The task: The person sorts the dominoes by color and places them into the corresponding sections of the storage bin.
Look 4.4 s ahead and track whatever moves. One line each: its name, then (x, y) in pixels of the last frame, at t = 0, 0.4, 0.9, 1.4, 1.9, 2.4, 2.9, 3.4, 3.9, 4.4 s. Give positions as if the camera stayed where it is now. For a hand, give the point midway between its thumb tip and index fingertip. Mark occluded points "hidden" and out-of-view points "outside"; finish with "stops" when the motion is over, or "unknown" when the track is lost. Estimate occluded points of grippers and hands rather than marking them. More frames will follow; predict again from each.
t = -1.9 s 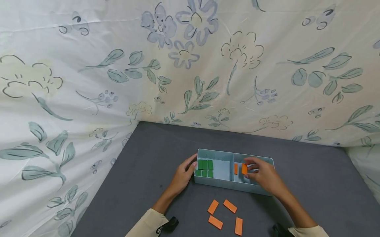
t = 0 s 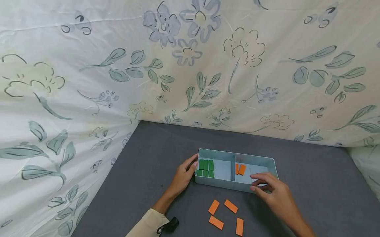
orange domino: (240, 226) (240, 226) (240, 226) (240, 226) (240, 226) (240, 224) (249, 202) (253, 187) (255, 176) (254, 171)
right hand: (251, 183) (248, 195) (242, 213) (240, 221) (237, 224) (238, 218) (249, 200) (255, 186) (257, 175) (256, 169)

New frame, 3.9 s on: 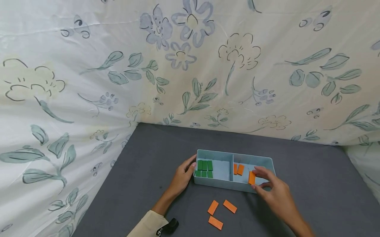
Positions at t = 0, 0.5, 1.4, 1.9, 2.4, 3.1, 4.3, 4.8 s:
orange domino: (252, 178) (251, 173) (246, 170) stops
right hand: (254, 177) (253, 171) (249, 168) (248, 169) (249, 169) (249, 167) (238, 193) (234, 207)

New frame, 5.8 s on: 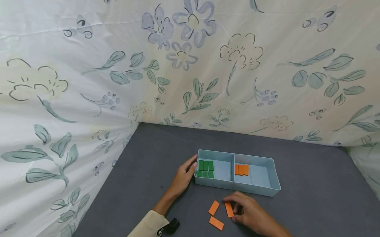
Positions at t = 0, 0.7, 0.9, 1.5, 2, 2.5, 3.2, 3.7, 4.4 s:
orange domino: (229, 209) (229, 207) (230, 206) (239, 187) (242, 177) (242, 173) (239, 175) stops
right hand: (227, 212) (227, 208) (228, 205) (240, 187) (243, 177) (244, 172) (240, 174) (240, 171) (243, 175)

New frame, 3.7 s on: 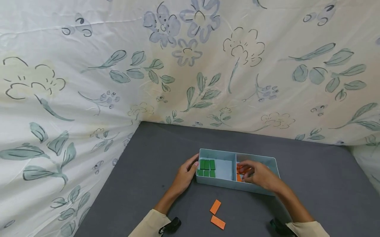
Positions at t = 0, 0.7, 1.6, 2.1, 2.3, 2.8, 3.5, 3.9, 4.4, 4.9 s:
orange domino: (218, 223) (218, 223) (218, 223) (218, 223) (214, 226) (214, 228) (216, 228) (222, 216) (236, 197) (246, 182)
right hand: (241, 174) (244, 178) (227, 211) (222, 223) (220, 226) (214, 230) (212, 229) (221, 216) (237, 197) (247, 183)

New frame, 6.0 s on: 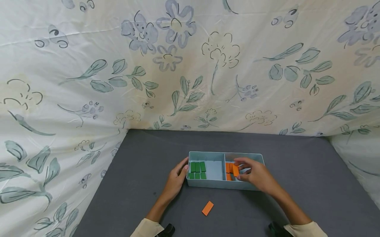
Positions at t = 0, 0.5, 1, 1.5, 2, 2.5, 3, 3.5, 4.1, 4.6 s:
right hand: (237, 169) (237, 174) (236, 175) (237, 169) (236, 174) (225, 190) (213, 206) (210, 206) (208, 204) (205, 209)

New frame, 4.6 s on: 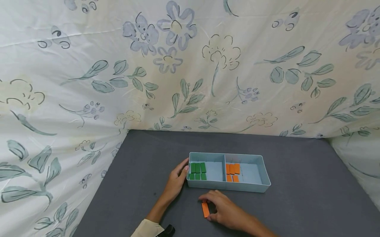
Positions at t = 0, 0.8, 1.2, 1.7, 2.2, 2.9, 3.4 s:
orange domino: (205, 210) (217, 202) (229, 191) (238, 179) (240, 175) (242, 172) (244, 176)
right hand: (203, 212) (216, 201) (228, 190) (238, 178) (241, 174) (242, 171) (243, 175)

